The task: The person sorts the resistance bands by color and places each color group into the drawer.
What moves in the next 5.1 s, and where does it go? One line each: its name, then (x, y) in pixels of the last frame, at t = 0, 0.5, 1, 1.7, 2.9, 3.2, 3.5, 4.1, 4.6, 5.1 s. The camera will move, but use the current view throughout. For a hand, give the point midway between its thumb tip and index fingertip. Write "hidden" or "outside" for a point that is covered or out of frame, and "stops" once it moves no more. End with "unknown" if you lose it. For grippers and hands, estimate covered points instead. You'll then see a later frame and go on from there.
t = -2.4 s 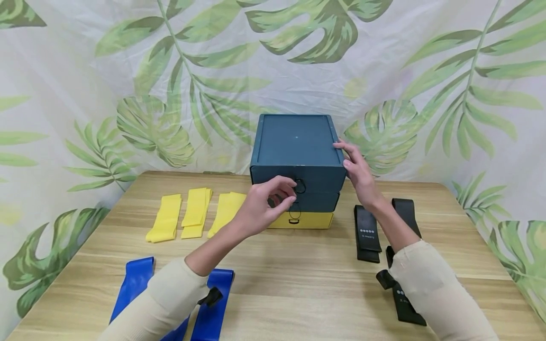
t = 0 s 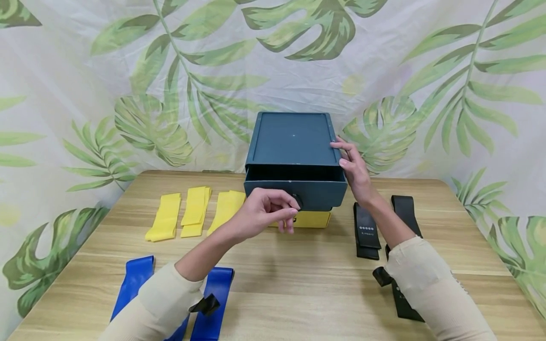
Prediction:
teal drawer with loop pull: (296, 189) (297, 195) (297, 200) stops
blue resistance band: (215, 297) (215, 297) (215, 297) (215, 297) (215, 297) (215, 297) (217, 303) (227, 285) (236, 252) (231, 220)
left hand: (287, 212) (288, 224) (288, 235) (273, 238) (224, 262) (219, 267) (218, 271) (224, 248) (223, 222) (213, 200)

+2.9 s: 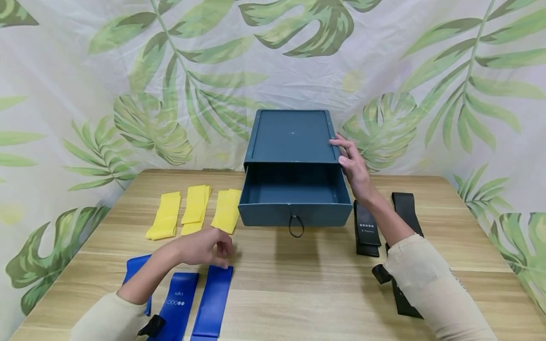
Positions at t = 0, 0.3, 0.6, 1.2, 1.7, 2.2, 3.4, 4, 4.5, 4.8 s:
blue resistance band: (212, 302) (212, 302) (215, 301) (224, 283) (232, 250) (226, 218) (219, 187) (226, 153) (258, 149) (268, 146)
left hand: (223, 260) (219, 265) (218, 269) (224, 246) (222, 220) (212, 198) (200, 164) (203, 124) (229, 114) (244, 112)

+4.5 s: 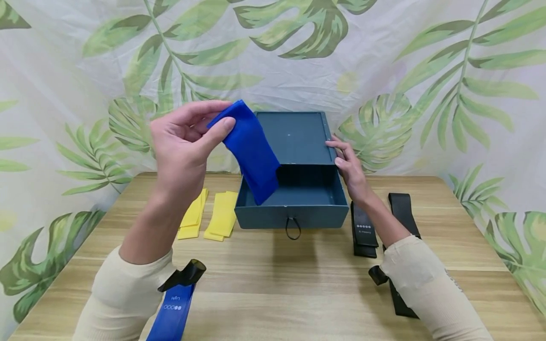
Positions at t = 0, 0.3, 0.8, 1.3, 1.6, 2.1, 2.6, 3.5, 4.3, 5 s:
blue resistance band: (253, 150) (263, 147) (298, 154) (335, 164) (324, 174) (291, 194) (286, 196) stops
left hand: (224, 115) (239, 113) (284, 118) (324, 134) (314, 147) (271, 168) (257, 179) (225, 179) (198, 238) (181, 269)

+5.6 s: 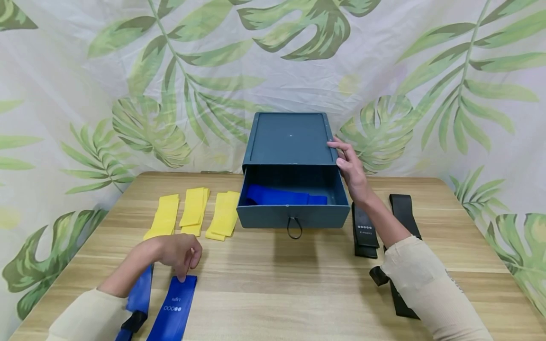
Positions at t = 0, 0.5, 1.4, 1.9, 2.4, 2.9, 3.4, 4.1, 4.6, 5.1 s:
blue resistance band: (174, 308) (181, 299) (211, 267) (221, 247) (226, 228) (229, 216) (228, 202) (229, 181) (236, 155) (286, 154)
left hand: (180, 273) (187, 261) (206, 240) (209, 224) (210, 205) (212, 192) (215, 181) (211, 154) (224, 127) (267, 117)

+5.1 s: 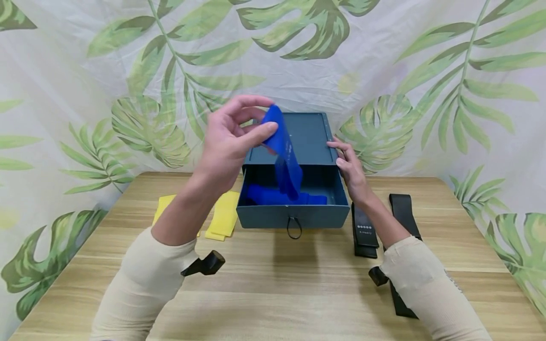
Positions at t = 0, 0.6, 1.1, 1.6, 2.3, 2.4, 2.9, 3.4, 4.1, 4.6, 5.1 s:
blue resistance band: (285, 153) (327, 168) (313, 177) (291, 191) (285, 194) stops
left hand: (266, 117) (322, 141) (305, 154) (272, 171) (258, 178) (258, 180) (255, 180) (218, 178) (161, 211) (145, 243) (138, 258)

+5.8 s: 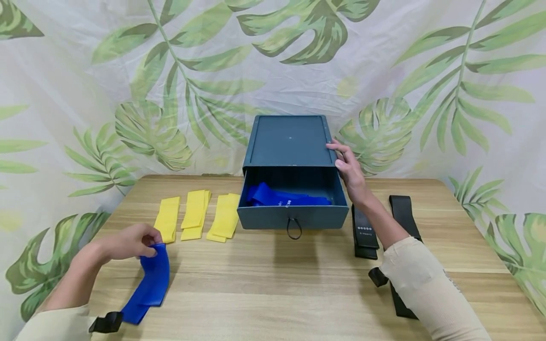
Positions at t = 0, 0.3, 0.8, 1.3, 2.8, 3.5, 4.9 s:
blue resistance band: (152, 283) (178, 260) (203, 237) (212, 222) (222, 188) (222, 157) (335, 172)
left hand: (150, 252) (167, 238) (192, 216) (201, 210) (203, 172) (203, 138) (326, 143)

